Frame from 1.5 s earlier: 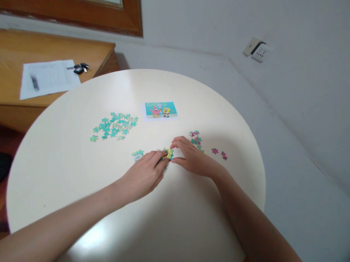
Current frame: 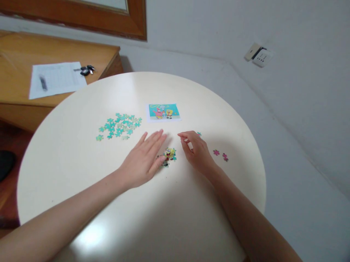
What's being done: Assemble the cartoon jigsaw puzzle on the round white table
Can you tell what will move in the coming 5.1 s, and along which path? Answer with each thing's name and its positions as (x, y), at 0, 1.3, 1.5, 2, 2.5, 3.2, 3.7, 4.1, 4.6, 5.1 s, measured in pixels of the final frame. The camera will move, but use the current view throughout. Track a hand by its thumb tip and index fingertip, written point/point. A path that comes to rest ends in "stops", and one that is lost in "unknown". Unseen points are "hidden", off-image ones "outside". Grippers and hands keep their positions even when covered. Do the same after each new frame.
joined SpongeBob puzzle section: (168, 156) (166, 159) (166, 159) (165, 160) (165, 160) (165, 160) (165, 161) (163, 164) stops
joined teal puzzle section: hidden (146, 154) (147, 152) (149, 153) (150, 154) (151, 154) (151, 153) (153, 151) stops
left hand: (164, 158)/(169, 136) (147, 164)/(147, 148) (147, 162)/(149, 145) (150, 162)/(153, 146) (152, 163)/(155, 147) (151, 163)/(155, 147) (152, 163)/(155, 146) (153, 160)/(156, 145) stops
right hand: (184, 140)/(177, 135) (169, 166)/(165, 154) (170, 167)/(164, 155) (167, 167)/(161, 156) (167, 168)/(162, 156) (166, 168)/(163, 156) (168, 169)/(163, 157) (166, 172)/(161, 161) stops

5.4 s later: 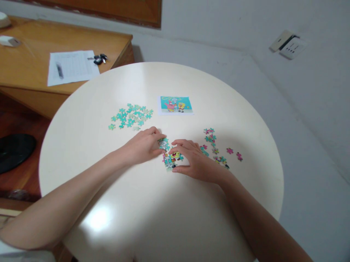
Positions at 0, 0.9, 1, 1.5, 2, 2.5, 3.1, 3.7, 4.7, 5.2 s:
joined SpongeBob puzzle section: (173, 159) (173, 160) (173, 160) (174, 156) (176, 157) (172, 146) (175, 146) (174, 171) stops
joined teal puzzle section: (165, 146) (165, 146) (165, 146) (165, 147) (167, 147) (163, 141) (161, 135) (170, 144) (169, 147) (169, 147)
left hand: (163, 151)/(167, 140) (167, 157)/(168, 139) (166, 157)/(167, 139) (166, 155)/(167, 140) (174, 162)/(172, 139) (167, 147)/(173, 133) (176, 168)/(179, 145) (172, 149)/(175, 136) (166, 136)/(167, 115) (152, 119)/(154, 111)
right hand: (175, 169)/(168, 156) (175, 169)/(171, 157) (175, 169)/(171, 157) (176, 159)/(173, 149) (185, 146)/(180, 143) (188, 143)/(183, 139) (190, 141)/(184, 137) (192, 140)/(185, 136) (200, 131)/(195, 127) (160, 162)/(158, 144)

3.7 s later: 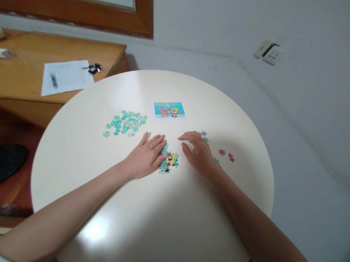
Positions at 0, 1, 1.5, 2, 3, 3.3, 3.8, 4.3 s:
left hand: (166, 154)/(169, 140) (160, 141)/(160, 121) (146, 126)/(148, 117) (142, 123)/(145, 118) (139, 122)/(142, 117) (137, 121)/(140, 116) (139, 123)/(144, 118) (176, 188)/(188, 166)
right hand: (185, 144)/(178, 141) (192, 135)/(187, 132) (155, 167)/(153, 149) (142, 167)/(147, 144) (145, 151)/(150, 132) (148, 133)/(155, 109) (164, 131)/(167, 115) (220, 129)/(218, 119)

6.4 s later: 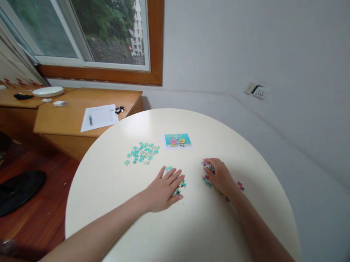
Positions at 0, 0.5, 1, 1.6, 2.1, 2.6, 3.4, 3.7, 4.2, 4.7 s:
pink puzzle piece: (230, 181) (230, 181) (230, 181) (230, 181) (228, 178) (221, 173) (217, 174) hidden hidden hidden
teal and yellow puzzle piece: hidden hidden hidden hidden hidden hidden (220, 184) (217, 176) stops
left hand: (183, 198)/(184, 177) (181, 197)/(185, 177) (182, 197)/(185, 177) (182, 197)/(185, 178) (181, 197)/(186, 178) (181, 195)/(186, 177) (170, 170)/(173, 164) stops
right hand: (206, 167)/(203, 161) (212, 167)/(207, 160) (222, 168)/(218, 163) (237, 171)/(241, 183) (225, 169)/(223, 175) (218, 175)/(220, 179) (226, 190)/(223, 187) (220, 180)/(217, 179) stops

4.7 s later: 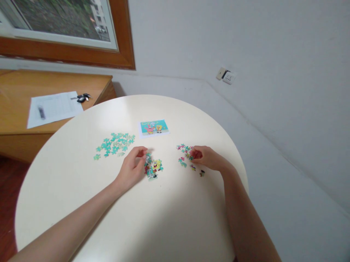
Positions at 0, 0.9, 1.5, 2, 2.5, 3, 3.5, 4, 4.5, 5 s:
teal and yellow puzzle piece: (190, 157) (181, 146) (172, 149) (159, 160) (159, 162) (156, 162) (149, 162) (143, 161) (144, 163) (145, 164)
left hand: (145, 156)/(147, 152) (146, 156)/(148, 154) (149, 160)/(152, 161) (155, 164)/(157, 163) (154, 164)/(156, 165) (154, 163)/(156, 166) (151, 161)/(152, 163) (147, 159)/(149, 162) (148, 163)/(149, 166) (147, 165)/(149, 168)
right hand: (193, 161)/(193, 159) (180, 146)/(181, 145) (172, 151)/(172, 148) (160, 162)/(160, 159) (160, 163)/(158, 161) (161, 162)/(157, 159) (163, 160)/(160, 156) (166, 159)/(162, 157) stops

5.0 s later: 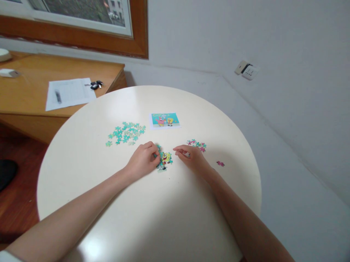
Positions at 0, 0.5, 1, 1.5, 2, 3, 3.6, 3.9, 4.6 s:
right hand: (177, 153)/(171, 152) (177, 153)/(171, 152) (177, 153)/(171, 152) (176, 153)/(171, 152) (172, 158)/(166, 157) (171, 161)/(165, 157) (170, 165)/(164, 159) (170, 164)/(164, 158) (169, 161)/(162, 157)

